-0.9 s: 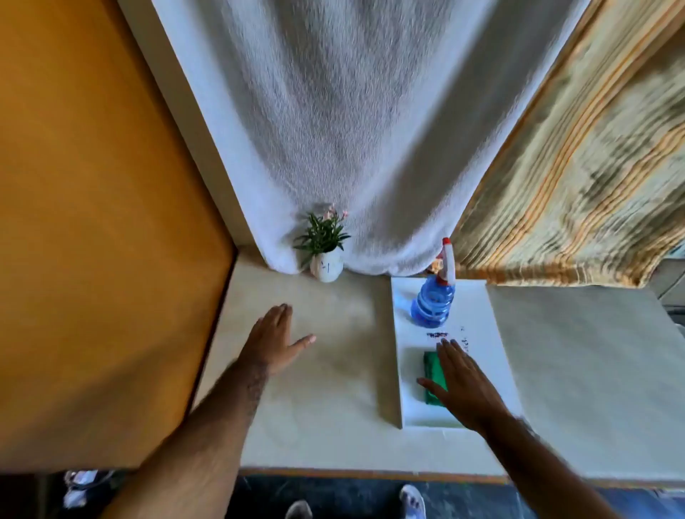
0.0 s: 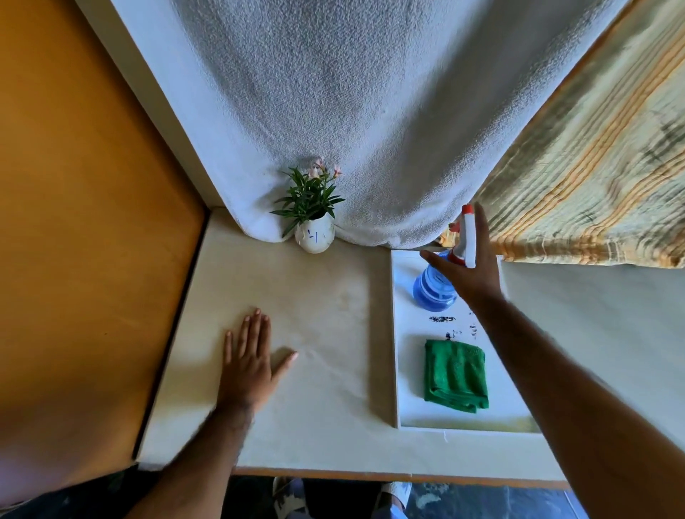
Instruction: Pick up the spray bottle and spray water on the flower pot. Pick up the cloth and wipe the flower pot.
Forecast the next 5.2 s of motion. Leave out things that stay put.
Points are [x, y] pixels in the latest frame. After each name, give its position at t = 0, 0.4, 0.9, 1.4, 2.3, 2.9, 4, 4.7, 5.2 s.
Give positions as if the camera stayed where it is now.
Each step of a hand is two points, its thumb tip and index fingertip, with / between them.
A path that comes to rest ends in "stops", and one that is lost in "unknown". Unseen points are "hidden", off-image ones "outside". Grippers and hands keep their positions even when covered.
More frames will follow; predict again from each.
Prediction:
blue spray bottle: [442, 278] [430, 266] [348, 317] [345, 315] [439, 249] [433, 258] [439, 255] stops
green folded cloth: [456, 375] [456, 375] [456, 375] [456, 375] [456, 375] [456, 375] [438, 351] [287, 249] [293, 263]
right hand: [424, 257]/[467, 212] [425, 240]/[424, 220] [321, 272]/[322, 276] [318, 268]/[321, 275] [447, 217]/[449, 197] [424, 223]/[436, 209] [462, 384]/[442, 338] [305, 255]/[291, 243] [310, 269]/[296, 262]

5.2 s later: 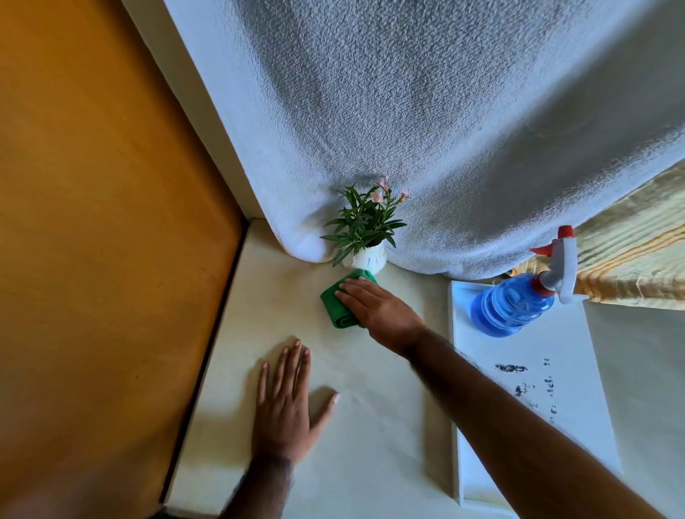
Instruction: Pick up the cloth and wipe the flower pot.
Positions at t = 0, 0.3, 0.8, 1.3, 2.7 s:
green folded cloth: [345, 299] [345, 284] [359, 280] [361, 300] [524, 420]
right hand: [361, 303]/[344, 290] [358, 285]/[342, 272] [371, 283]/[352, 268] [382, 310]/[358, 287] [525, 435]/[520, 385]

